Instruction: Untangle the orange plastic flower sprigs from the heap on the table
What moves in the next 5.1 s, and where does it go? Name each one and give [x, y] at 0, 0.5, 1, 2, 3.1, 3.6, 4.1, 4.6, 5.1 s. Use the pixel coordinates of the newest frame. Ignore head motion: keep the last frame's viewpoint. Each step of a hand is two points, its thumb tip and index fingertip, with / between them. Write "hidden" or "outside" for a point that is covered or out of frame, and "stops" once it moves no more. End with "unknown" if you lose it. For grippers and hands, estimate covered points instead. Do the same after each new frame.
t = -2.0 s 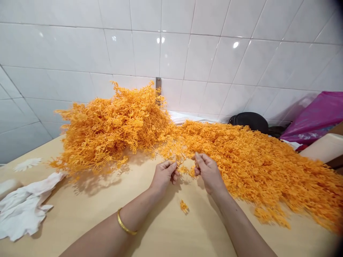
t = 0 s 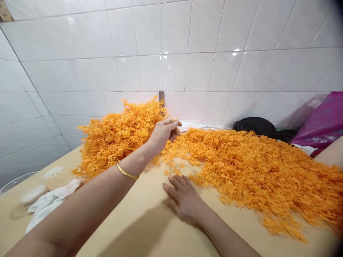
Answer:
orange plastic flower sprig: [175, 136] [175, 161] [156, 198] [189, 251] hidden hidden hidden hidden hidden
orange plastic flower sprig: hidden hidden [143, 190] [171, 223] [170, 190] [167, 191] [170, 187] [170, 196] [167, 191]
left hand: [181, 122]/[181, 127] [162, 141]/[173, 168] [140, 228]/[138, 233] [185, 215]/[177, 205] [172, 172]/[174, 173] [171, 171]/[169, 175] [169, 169]/[167, 173] [172, 172]/[170, 177] [171, 170]/[168, 176]
right hand: [169, 197]/[167, 186] [180, 180]/[181, 165] [183, 176]/[182, 169] [198, 173]/[198, 179] [175, 179]/[174, 176] [174, 178]/[174, 184] [190, 166]/[191, 169] [171, 185]/[166, 182] [176, 179]/[175, 184]

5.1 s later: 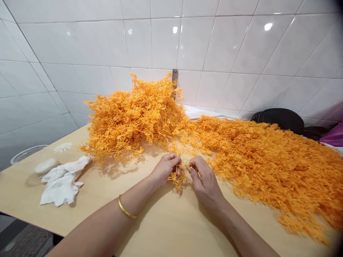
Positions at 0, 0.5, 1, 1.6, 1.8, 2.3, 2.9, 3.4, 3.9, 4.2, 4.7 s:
orange plastic flower sprig: [178, 178] [176, 180] [176, 181] [177, 176] [179, 173] [174, 175] [174, 171] [174, 169] [174, 171] [174, 167] [173, 179]
left hand: [184, 157]/[180, 163] [185, 158]/[179, 164] [187, 160]/[182, 167] [179, 153]/[179, 159] [178, 152]/[178, 157] [176, 153]/[176, 157] [173, 150]/[172, 156] [175, 151]/[174, 155] [176, 151]/[176, 155] [179, 152]/[178, 156] [177, 151]/[174, 155]
right hand: [191, 167]/[189, 172] [178, 175]/[177, 172] [183, 177]/[186, 182] [197, 171]/[197, 173] [210, 163]/[203, 157] [179, 171]/[183, 181] [186, 176]/[184, 172] [178, 178]/[177, 181] [175, 179]/[180, 174] [174, 177]/[168, 173] [171, 187]/[164, 193]

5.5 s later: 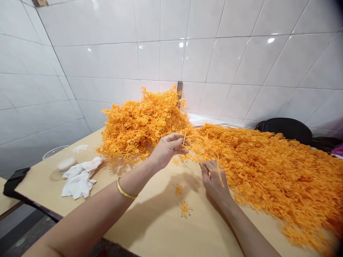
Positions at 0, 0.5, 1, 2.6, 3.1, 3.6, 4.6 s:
orange plastic flower sprig: [197, 148] [206, 177] [172, 229] hidden hidden hidden hidden
left hand: [185, 141]/[185, 140] [195, 161]/[194, 164] [175, 215]/[179, 202] unknown
right hand: [202, 165]/[199, 171] [189, 175]/[187, 165] [189, 176]/[190, 171] [188, 176]/[187, 178] [188, 175]/[185, 174] [186, 174]/[185, 176] [190, 174]/[189, 175]

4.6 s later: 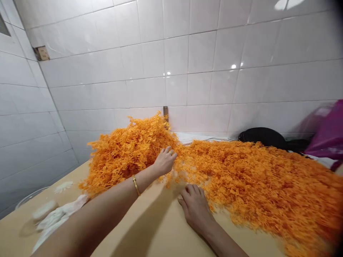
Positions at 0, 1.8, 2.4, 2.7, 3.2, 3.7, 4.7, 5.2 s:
orange plastic flower sprig: hidden [104, 136] [81, 107] [100, 127] [162, 190] [178, 235] [172, 223] [172, 223]
left hand: [171, 162]/[175, 156] [106, 130]/[107, 132] [80, 94]/[78, 94] unknown

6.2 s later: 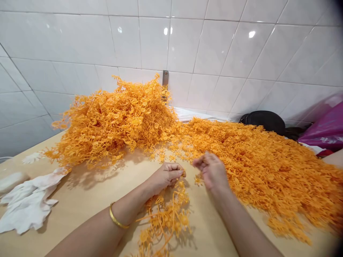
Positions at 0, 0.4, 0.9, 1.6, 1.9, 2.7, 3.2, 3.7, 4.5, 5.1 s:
orange plastic flower sprig: [168, 218] [168, 216] [172, 211] [173, 214] [171, 219] [182, 209] [181, 208] [175, 207] [172, 210] [173, 210]
left hand: [186, 171]/[183, 177] [181, 167]/[184, 164] [184, 168]/[184, 163] [183, 166]/[183, 172] [189, 173]/[187, 178] [185, 169]/[183, 174] [183, 167]/[179, 170] [183, 167]/[179, 170] [184, 166]/[182, 172] [185, 168]/[183, 174]
right hand: [205, 152]/[206, 159] [196, 158]/[198, 152] [187, 163]/[186, 170] [214, 152]/[213, 151] [186, 162]/[184, 164] [199, 155]/[200, 153] [190, 160]/[190, 165] [192, 159]/[195, 164] [223, 149]/[222, 150] [189, 160]/[184, 162]

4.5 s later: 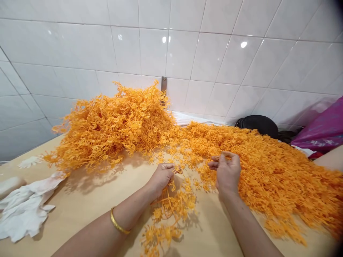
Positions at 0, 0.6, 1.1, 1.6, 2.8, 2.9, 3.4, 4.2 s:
left hand: [183, 169]/[181, 175] [184, 170]/[182, 176] [174, 161]/[174, 166] [181, 165]/[176, 170] [174, 162]/[175, 161] stops
right hand: [220, 151]/[219, 152] [188, 163]/[183, 165] [196, 159]/[194, 157] [186, 163]/[189, 174] [177, 173]/[174, 174] [176, 176]/[169, 171] [180, 171]/[173, 167] [176, 174]/[169, 172]

